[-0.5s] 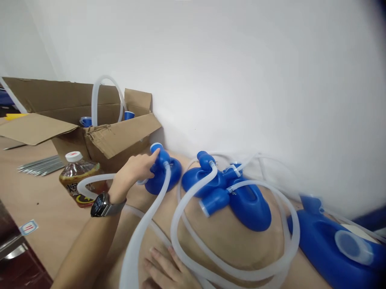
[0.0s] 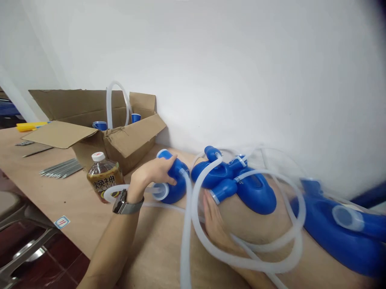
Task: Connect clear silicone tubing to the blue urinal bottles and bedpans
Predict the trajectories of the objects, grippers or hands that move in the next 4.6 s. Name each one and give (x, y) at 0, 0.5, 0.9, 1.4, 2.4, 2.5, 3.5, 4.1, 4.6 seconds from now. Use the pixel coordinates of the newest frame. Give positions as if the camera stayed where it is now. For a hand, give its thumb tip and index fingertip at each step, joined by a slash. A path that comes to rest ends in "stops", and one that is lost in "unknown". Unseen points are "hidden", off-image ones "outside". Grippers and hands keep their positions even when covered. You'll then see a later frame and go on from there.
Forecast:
blue urinal bottle: (173, 186) (182, 194) (176, 183) (179, 187) (181, 187) (181, 188) (182, 192) stops
blue funnel receiver: (172, 164) (177, 169) (178, 165) (177, 165) (183, 168) (183, 169) (180, 174) stops
clear corrugated tube with white cap: (163, 206) (181, 229) (184, 217) (200, 218) (196, 223) (196, 224) (202, 228) (201, 229) (206, 229)
left hand: (174, 182)/(175, 157) (188, 188)/(188, 164) (175, 156)/(171, 152) (176, 149)/(171, 161) (181, 161)/(170, 168) (181, 163)/(169, 169) (178, 163)/(177, 158) (177, 180)/(178, 167) (175, 181)/(175, 168)
right hand: (196, 219)/(203, 192) (195, 174)/(190, 169) (191, 172)/(188, 157) (177, 174)/(179, 162) (183, 180)/(182, 164) (183, 181)/(181, 164) (193, 178)/(193, 178) (197, 171)/(208, 178) (199, 170)/(210, 179)

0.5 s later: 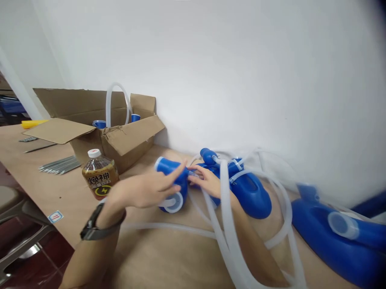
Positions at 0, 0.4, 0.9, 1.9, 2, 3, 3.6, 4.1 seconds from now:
blue urinal bottle: (174, 193) (170, 183) (173, 187) (175, 187) (175, 188) (175, 192) stops
clear corrugated tube with white cap: (169, 227) (175, 216) (191, 219) (186, 223) (186, 224) (191, 228) (191, 230) (195, 229)
left hand: (179, 187)/(181, 164) (169, 156)/(167, 152) (172, 149)/(167, 160) (175, 160)/(164, 168) (175, 163)/(163, 168) (171, 162)/(172, 158) (170, 180)/(173, 167) (168, 181)/(170, 168)
right hand: (188, 174)/(184, 169) (185, 173)/(184, 157) (171, 174)/(175, 162) (177, 180)/(177, 164) (177, 180)/(176, 165) (186, 178)/(187, 179) (190, 171)/(201, 179) (193, 171)/(204, 180)

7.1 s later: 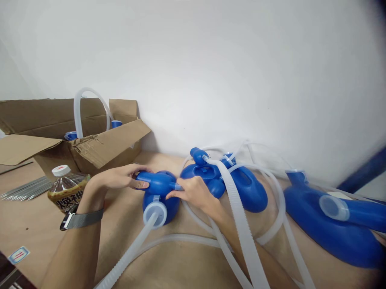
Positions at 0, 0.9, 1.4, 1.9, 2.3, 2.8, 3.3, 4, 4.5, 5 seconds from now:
blue funnel receiver: (157, 182) (157, 181) (144, 176) (130, 172) (124, 183) stops
clear corrugated tube with white cap: (181, 238) (179, 238) (175, 239) (175, 239) (175, 239) (172, 241) (166, 241) (159, 246) (147, 273) (133, 267)
left hand: (149, 185)/(153, 171) (151, 184)/(155, 173) (141, 175)/(142, 169) (134, 170)/(126, 172) (146, 171)/(138, 170) (158, 193)/(163, 198) (158, 202)/(159, 193) (160, 188)/(158, 200) (165, 194)/(159, 201) (166, 205)/(153, 207)
right hand: (163, 196)/(180, 191) (166, 202)/(170, 188) (166, 202)/(168, 187) (167, 202)/(169, 187) (168, 198)/(166, 180) (164, 196)/(159, 198) (161, 195)/(156, 196) (161, 194)/(155, 184) stops

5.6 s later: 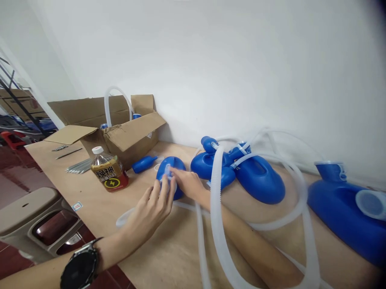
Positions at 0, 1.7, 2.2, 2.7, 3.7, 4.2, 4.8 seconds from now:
clear corrugated tube with white cap: (124, 218) (154, 202) (138, 208) (192, 209) (249, 215) (262, 223) (262, 234)
left hand: (159, 199)/(180, 179) (155, 157)/(147, 151) unknown
right hand: (175, 176)/(168, 167) (174, 171)/(170, 163) (194, 163)/(181, 152) (211, 219)/(201, 212) unknown

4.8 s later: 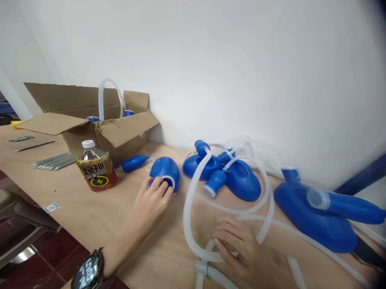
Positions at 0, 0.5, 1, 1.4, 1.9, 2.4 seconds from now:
left hand: (171, 189)/(168, 191) (171, 195)/(172, 201) (169, 203)/(170, 208) (163, 199)/(166, 204) (162, 198)/(165, 203) (162, 192)/(163, 202)
right hand: (220, 240)/(211, 248) (174, 196)/(172, 179) (168, 199)/(163, 182) (168, 195)/(161, 180) stops

